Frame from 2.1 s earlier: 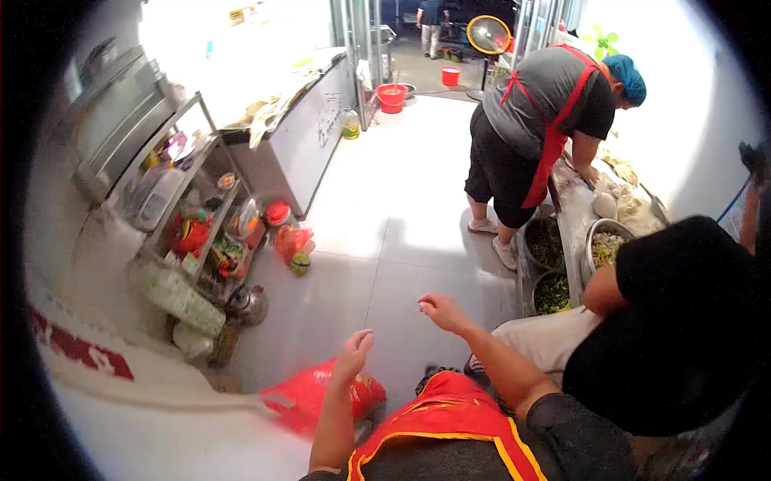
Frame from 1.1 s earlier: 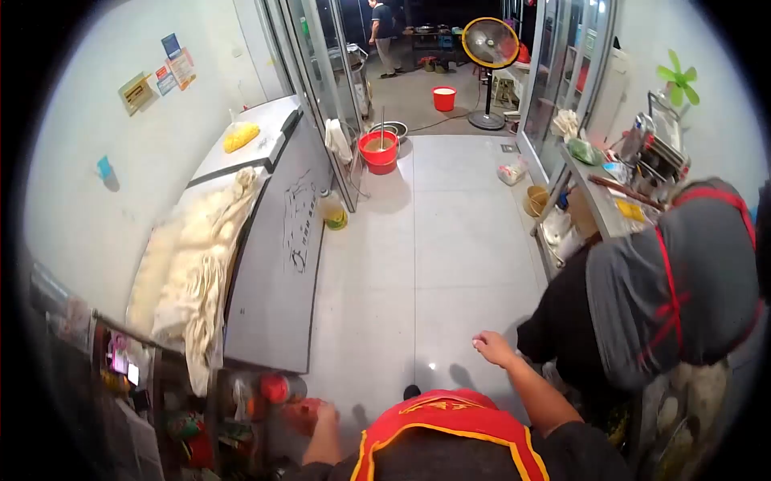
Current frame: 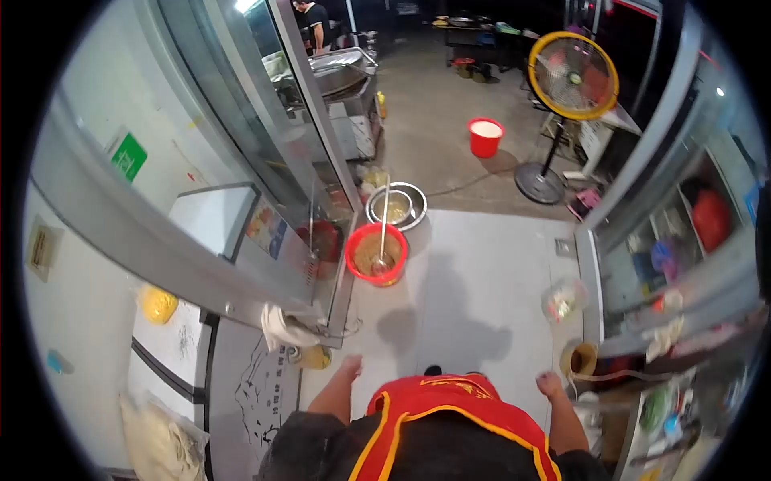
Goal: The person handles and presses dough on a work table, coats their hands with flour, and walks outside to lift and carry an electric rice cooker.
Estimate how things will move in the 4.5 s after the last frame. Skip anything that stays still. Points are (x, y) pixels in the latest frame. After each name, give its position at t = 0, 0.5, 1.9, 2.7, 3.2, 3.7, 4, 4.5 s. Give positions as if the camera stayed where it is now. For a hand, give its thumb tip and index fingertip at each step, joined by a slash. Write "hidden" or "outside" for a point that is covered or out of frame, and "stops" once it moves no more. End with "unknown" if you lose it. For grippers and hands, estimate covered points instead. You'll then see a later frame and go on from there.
left hand: (361, 355)/(360, 361) (411, 205)/(411, 212) (404, 51)/(404, 54) (381, 37)/(382, 40) (362, 41)/(363, 43) (343, 46)/(344, 49) (335, 48)/(337, 50) (322, 53)/(323, 55)
right hand: (536, 379)/(539, 382) (543, 248)/(545, 252) (444, 60)/(444, 62) (421, 48)/(422, 49) (402, 47)/(404, 47) (372, 45)/(373, 46) (352, 44)/(352, 44) (356, 47)/(356, 47)

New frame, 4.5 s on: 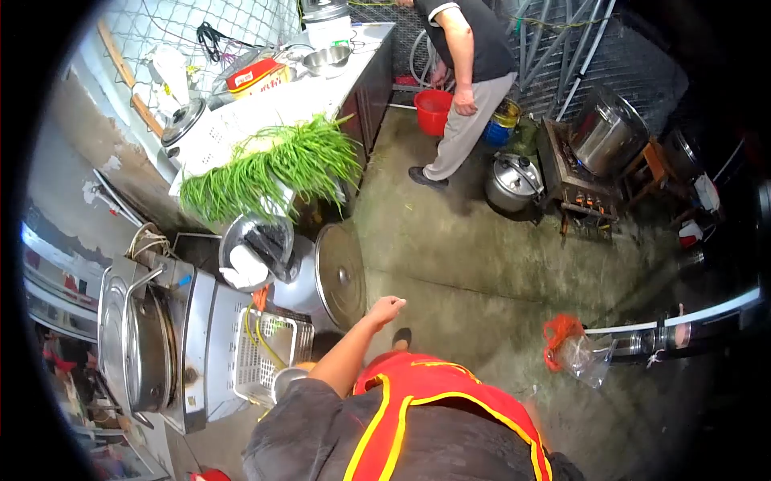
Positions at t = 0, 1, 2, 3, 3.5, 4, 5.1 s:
left hand: (404, 303)/(402, 308) (414, 211)/(413, 215) (341, 63)/(342, 68) (348, 66)/(351, 72) (372, 58)/(374, 65) (377, 35)/(377, 39) (321, 22)/(325, 24)
right hand: (517, 403)/(512, 406) (510, 330)/(506, 333) (497, 174)/(495, 177) (487, 173)/(485, 175) (523, 184)/(516, 184) (495, 169)/(497, 171) (348, 24)/(345, 23)

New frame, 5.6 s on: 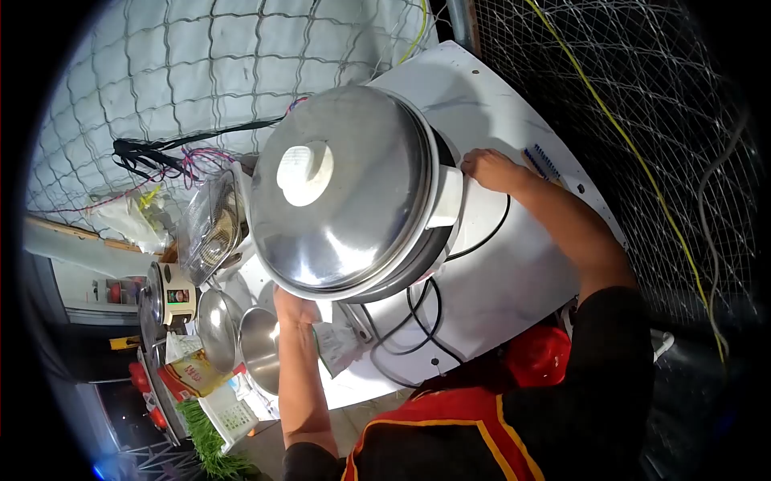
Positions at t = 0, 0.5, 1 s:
white electric rice cooker with steel lid: (352, 195) (359, 197) (380, 185)
black power cord: (428, 295) (426, 306) (394, 329)
left hand: (291, 267)/(296, 254) (294, 265)/(299, 255) (270, 248)/(293, 251)
right hand: (474, 172)/(470, 172) (480, 173)/(480, 172) (440, 143)/(431, 150)

